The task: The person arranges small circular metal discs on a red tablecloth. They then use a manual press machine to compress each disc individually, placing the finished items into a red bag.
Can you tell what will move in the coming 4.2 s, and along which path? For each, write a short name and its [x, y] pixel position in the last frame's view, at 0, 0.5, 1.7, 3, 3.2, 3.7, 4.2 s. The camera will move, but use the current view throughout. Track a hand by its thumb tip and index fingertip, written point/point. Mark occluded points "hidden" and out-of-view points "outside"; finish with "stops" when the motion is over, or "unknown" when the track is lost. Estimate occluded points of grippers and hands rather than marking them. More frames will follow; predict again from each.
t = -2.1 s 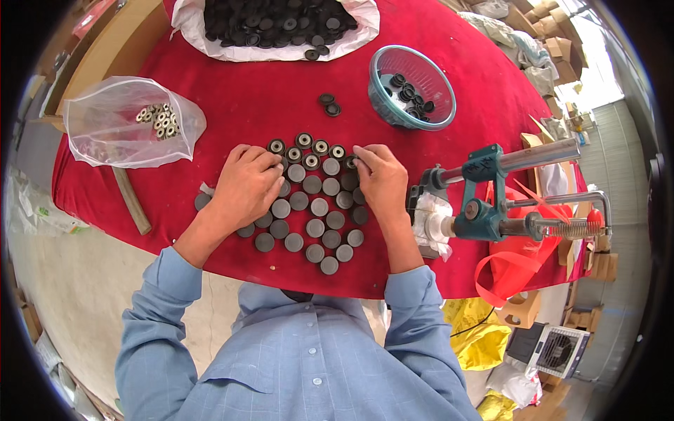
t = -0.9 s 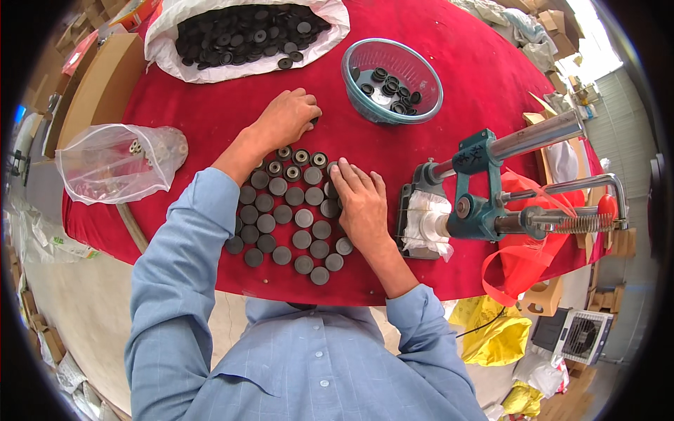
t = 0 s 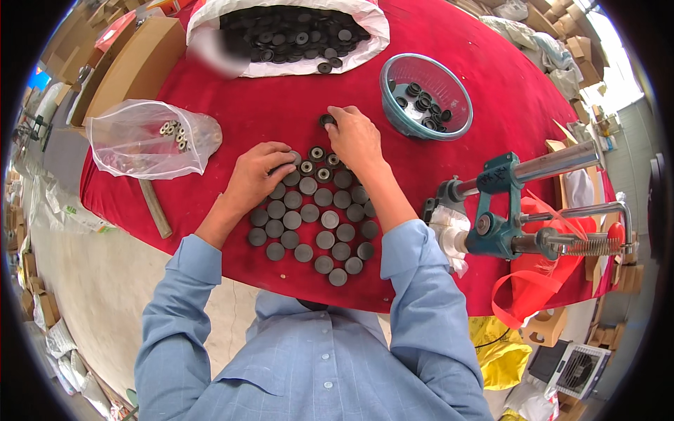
black round cap: [327, 122] [330, 134] [320, 171] stops
handful of black caps: hidden hidden hidden [417, 103] [405, 104] [405, 100] [402, 80]
few black caps: hidden hidden hidden hidden hidden [400, 88] [369, 86]
left hand: [291, 168]/[294, 157] [285, 179]/[292, 159] [246, 215]/[240, 198] [377, 100]/[381, 84] [395, 95]/[398, 82] [396, 90]/[400, 82] [370, 80]/[382, 69]
right hand: [329, 127]/[331, 113] [333, 140]/[335, 128] [329, 176]/[327, 166] [405, 119]/[426, 106] [396, 116]/[404, 99] [396, 94]/[392, 94] [405, 73]/[392, 72]

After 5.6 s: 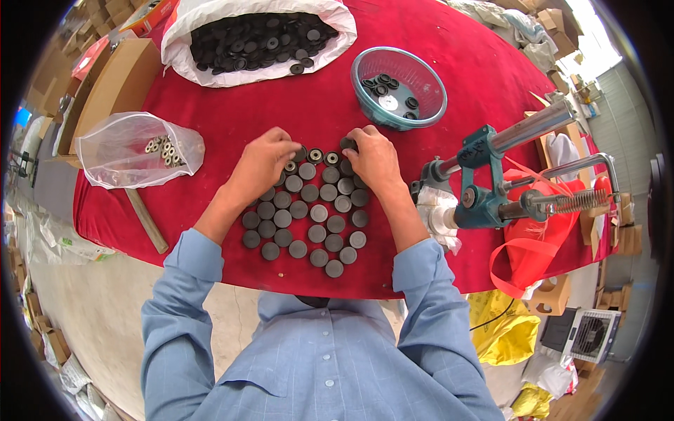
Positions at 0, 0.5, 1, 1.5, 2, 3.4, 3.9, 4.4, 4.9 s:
handful of black caps: [349, 145] [338, 153] [335, 159] [371, 157] [379, 165] [316, 154] [314, 154] hidden hidden
few black caps: [298, 153] [298, 152] [263, 154] [266, 158] [285, 160] hidden hidden hidden hidden
left hand: [290, 155]/[298, 146] [279, 165]/[299, 152] [271, 144]/[279, 141] [272, 157]/[272, 140] [285, 164]/[287, 151] [288, 187]/[290, 165] [290, 190]/[291, 165] [292, 173]/[293, 145] [297, 168]/[298, 142]
right hand: [346, 151]/[350, 138] [335, 157]/[337, 148] [338, 175]/[330, 158] [364, 157]/[365, 145] [375, 171]/[377, 155] [317, 150]/[314, 143] [328, 167]/[316, 154] [334, 163]/[325, 144] [376, 224]/[373, 208]

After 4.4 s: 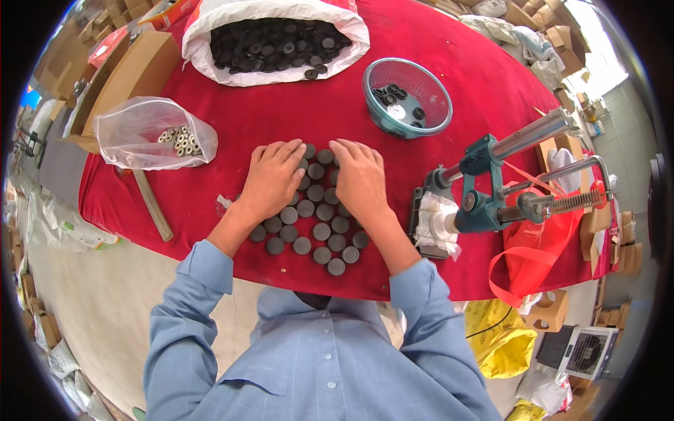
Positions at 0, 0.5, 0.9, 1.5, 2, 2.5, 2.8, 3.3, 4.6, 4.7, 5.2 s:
left hand: [300, 174]/[303, 147] [305, 169]/[308, 145] [267, 170]/[262, 139] [329, 209]/[325, 174] [328, 192]/[330, 169] [339, 198]/[342, 178] [329, 200]/[335, 177] [289, 241]/[263, 201] [321, 226]/[309, 193] [316, 221]/[301, 187] [308, 217]/[296, 185]
right hand: [342, 167]/[334, 147] [379, 228]/[377, 211] [310, 306]/[305, 300] [374, 202]/[380, 174] [373, 200]/[381, 174] [372, 200]/[380, 175] [370, 199]/[379, 174] [350, 213]/[370, 176] [356, 215]/[374, 180] [358, 213]/[375, 180] [363, 207]/[376, 179]

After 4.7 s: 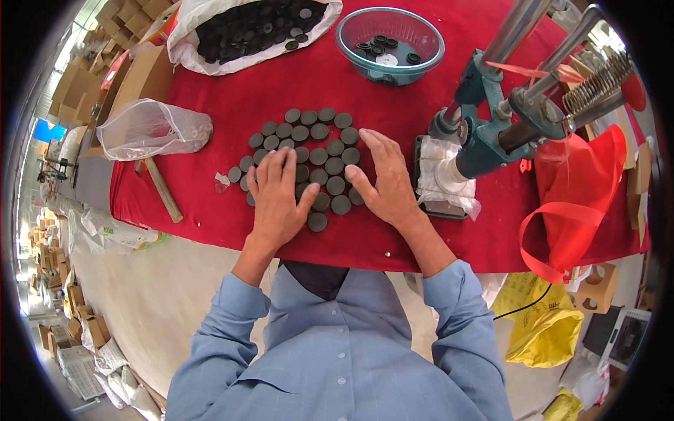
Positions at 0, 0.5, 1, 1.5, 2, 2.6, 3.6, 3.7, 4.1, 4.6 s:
left hand: [312, 186]/[293, 153] [305, 182]/[288, 151] [302, 141]/[294, 114] [300, 141]/[297, 115] [312, 155]/[319, 137] [294, 208]/[270, 174] [324, 252]/[321, 222] [315, 253]/[308, 224] [314, 239]/[308, 210] [299, 233]/[291, 203]
right hand: [350, 171]/[365, 132] [355, 163]/[368, 131] [364, 153]/[372, 128] [368, 147]/[374, 126] [365, 151]/[371, 130] [339, 181]/[360, 129] [367, 150]/[371, 128] [367, 152]/[369, 131] [366, 157]/[366, 138] [366, 158]/[365, 138]

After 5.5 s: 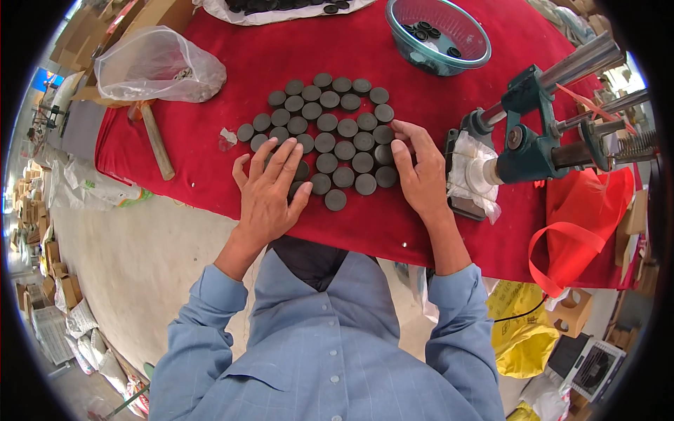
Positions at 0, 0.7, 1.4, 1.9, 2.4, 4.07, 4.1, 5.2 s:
left hand: [301, 186]/[298, 147] [287, 181]/[255, 134] [319, 201]/[262, 124] [258, 148]/[236, 114] [262, 147]/[251, 115] [345, 180]/[347, 147] [345, 180]/[348, 146] [366, 193]/[376, 158]
right hand: [396, 142]/[397, 124] [388, 151]/[399, 120] [344, 197]/[375, 115] [393, 147]/[405, 115] [398, 151]/[402, 122] [406, 147]/[405, 115] [408, 148]/[407, 114] [412, 146]/[414, 112]

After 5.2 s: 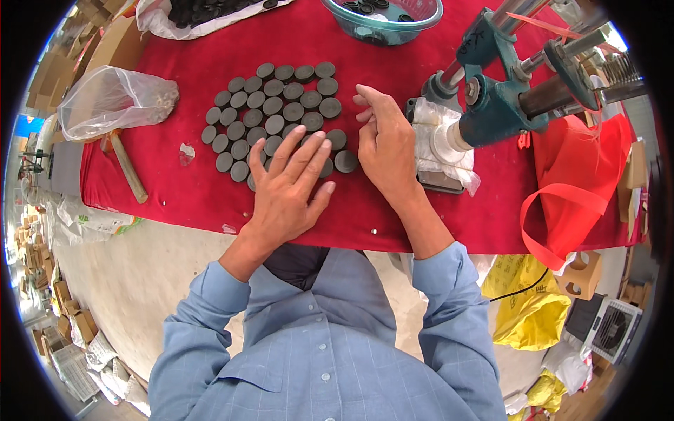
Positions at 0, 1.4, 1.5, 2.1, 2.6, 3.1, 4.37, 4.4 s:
left hand: [328, 183]/[329, 144] [291, 214]/[284, 200] [291, 214]/[285, 195] [299, 217]/[303, 182] [296, 220]/[293, 188] [262, 212]/[251, 181] [237, 196]/[217, 174] [237, 197]/[218, 175]
right hand: [368, 124]/[362, 88] [365, 179]/[352, 159] [363, 177]/[351, 158] [358, 178]/[340, 155] [326, 186]/[317, 170] [331, 184]/[327, 150] [323, 135]/[306, 120] [320, 136]/[304, 122]

